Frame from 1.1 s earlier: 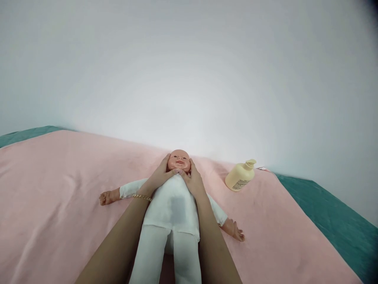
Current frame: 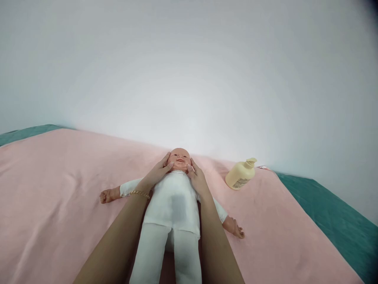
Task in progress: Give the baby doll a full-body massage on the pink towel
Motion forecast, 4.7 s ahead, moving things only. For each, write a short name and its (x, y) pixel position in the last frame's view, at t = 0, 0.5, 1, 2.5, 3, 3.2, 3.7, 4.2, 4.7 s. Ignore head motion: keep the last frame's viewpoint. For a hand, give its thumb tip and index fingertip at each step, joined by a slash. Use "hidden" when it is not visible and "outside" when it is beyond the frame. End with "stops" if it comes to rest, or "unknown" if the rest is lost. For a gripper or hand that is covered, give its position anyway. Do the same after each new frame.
left hand: (175, 160)/(171, 152) (178, 163)/(171, 151) (180, 166)/(171, 152) (177, 164)/(169, 152) (179, 165)/(170, 152) (178, 165)/(171, 152) (175, 161)/(169, 152) (177, 162)/(169, 152) (180, 167)/(170, 152)
right hand: (188, 162)/(190, 157) (183, 165)/(191, 157) (181, 166)/(191, 158) (184, 165)/(192, 158) (181, 166)/(192, 157) (182, 166)/(192, 158) (187, 163)/(192, 157) (186, 163)/(192, 157) (181, 167)/(192, 157)

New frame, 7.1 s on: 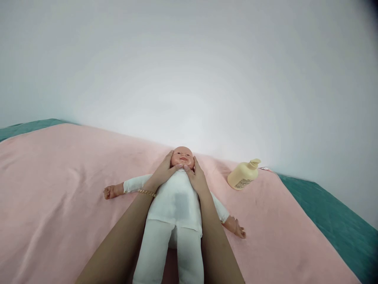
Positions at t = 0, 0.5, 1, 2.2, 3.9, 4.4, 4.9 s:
left hand: (182, 163)/(175, 150) (181, 161)/(175, 150) (178, 158)/(174, 150) (187, 154)/(185, 147) (243, 164)/(247, 173) (185, 193)/(176, 168) (188, 191)/(182, 166)
right hand: (185, 164)/(195, 157) (188, 164)/(196, 156) (192, 162)/(196, 157) (230, 166)/(226, 156) (256, 164)/(253, 151) unknown

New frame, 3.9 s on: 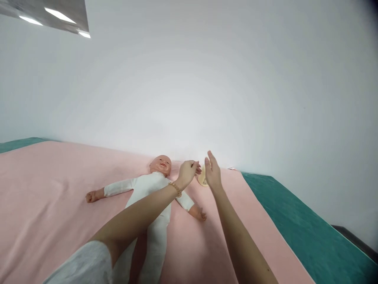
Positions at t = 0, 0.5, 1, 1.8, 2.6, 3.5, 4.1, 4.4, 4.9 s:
left hand: (197, 162)/(201, 168) (151, 183)/(144, 166) (153, 181)/(150, 164) (137, 185)/(143, 196) (150, 216)/(162, 205) (140, 185)/(144, 177) (140, 185)/(142, 178) (140, 182)/(142, 174) (149, 207)/(159, 206)

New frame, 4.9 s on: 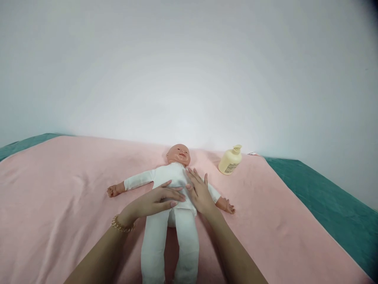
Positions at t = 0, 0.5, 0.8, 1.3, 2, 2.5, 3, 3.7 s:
left hand: (178, 205)/(187, 202) (172, 186)/(175, 172) (160, 177)/(165, 169) (155, 179)/(162, 170) (161, 188)/(166, 192) (174, 200)/(183, 203) (172, 185)/(175, 173) (159, 177)/(161, 169)
right hand: (185, 183)/(184, 170) (189, 180)/(184, 172) (181, 189)/(173, 197) (172, 200)/(164, 190) (182, 184)/(183, 173) (185, 182)/(185, 172) (183, 185)/(176, 178) (175, 201)/(167, 191)

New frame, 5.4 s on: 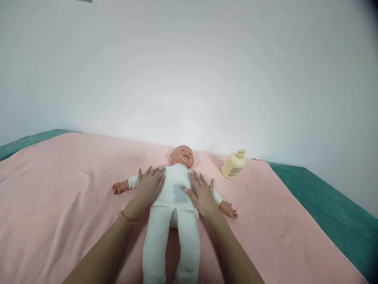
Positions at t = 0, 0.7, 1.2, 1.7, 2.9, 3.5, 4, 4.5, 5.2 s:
left hand: (162, 177)/(164, 169) (128, 179)/(122, 179) (119, 188)/(111, 191) (121, 182)/(116, 180) (174, 199)/(180, 199) (169, 188)/(171, 175) (130, 170)/(127, 166) unknown
right hand: (184, 188)/(189, 173) (228, 210)/(231, 204) (236, 215)/(233, 208) (236, 197)/(233, 186) (182, 208)/(178, 193) (199, 194)/(198, 182) (234, 185)/(231, 185) (232, 190)/(229, 191) (225, 180)/(228, 170)

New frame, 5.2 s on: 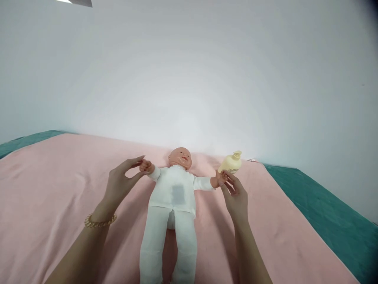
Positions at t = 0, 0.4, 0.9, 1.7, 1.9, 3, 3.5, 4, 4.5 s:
left hand: (147, 170)/(143, 157) (173, 193)/(180, 182) (175, 199)/(186, 186) (123, 171)/(124, 166) (118, 180)/(118, 177) (158, 179)/(160, 171) (176, 194)/(185, 182) (175, 194)/(184, 184) (137, 171)/(135, 163)
right hand: (221, 181)/(224, 171) (190, 199)/(183, 191) (186, 203)/(177, 198) (230, 191)/(229, 183) (230, 202)/(224, 192) (214, 189)/(213, 177) (186, 207)/(181, 197) (186, 204)/(182, 194) (222, 186)/(224, 175)

